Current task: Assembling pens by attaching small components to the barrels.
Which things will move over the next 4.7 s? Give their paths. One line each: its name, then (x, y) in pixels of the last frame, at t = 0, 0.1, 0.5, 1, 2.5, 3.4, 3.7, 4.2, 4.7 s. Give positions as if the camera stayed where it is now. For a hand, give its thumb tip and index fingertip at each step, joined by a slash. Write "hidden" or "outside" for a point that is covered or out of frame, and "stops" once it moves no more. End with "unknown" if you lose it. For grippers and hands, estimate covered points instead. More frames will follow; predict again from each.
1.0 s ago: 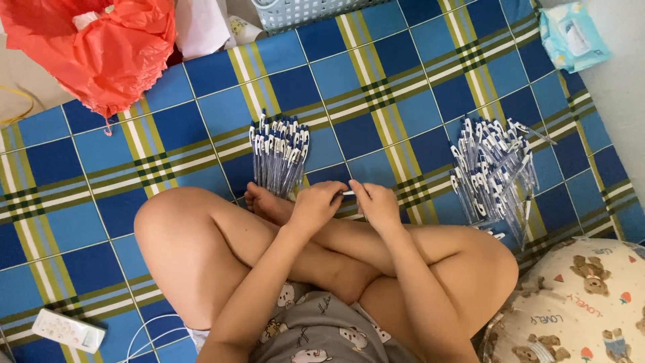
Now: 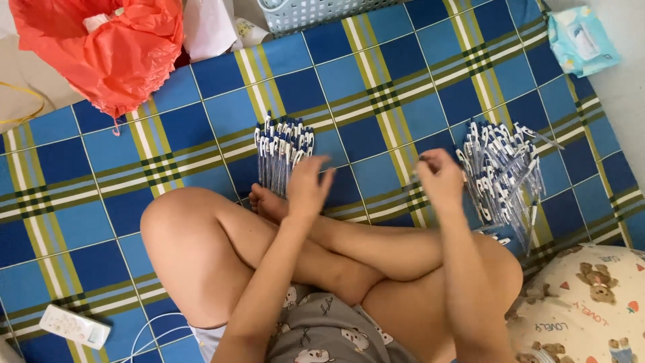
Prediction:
clear pen with white clip and blue top: (419, 173) (392, 178) (357, 187) (353, 179) (336, 180) (346, 190) (344, 190) (300, 158) hidden
left hand: (333, 170)/(329, 159) (358, 190)/(356, 175) (357, 196)/(360, 183) (350, 181)/(355, 176) (332, 180)/(334, 177) (345, 193)/(349, 186) (344, 192)/(347, 185) (308, 163)/(305, 153) (299, 160)/(292, 144)
right hand: (416, 168)/(418, 160) (396, 174)/(396, 168) (383, 170)/(376, 169) (379, 174)/(369, 174) (392, 166)/(381, 172) (380, 170)/(373, 170) (358, 178)/(358, 190) (428, 171)/(434, 171) (465, 187)/(475, 174)

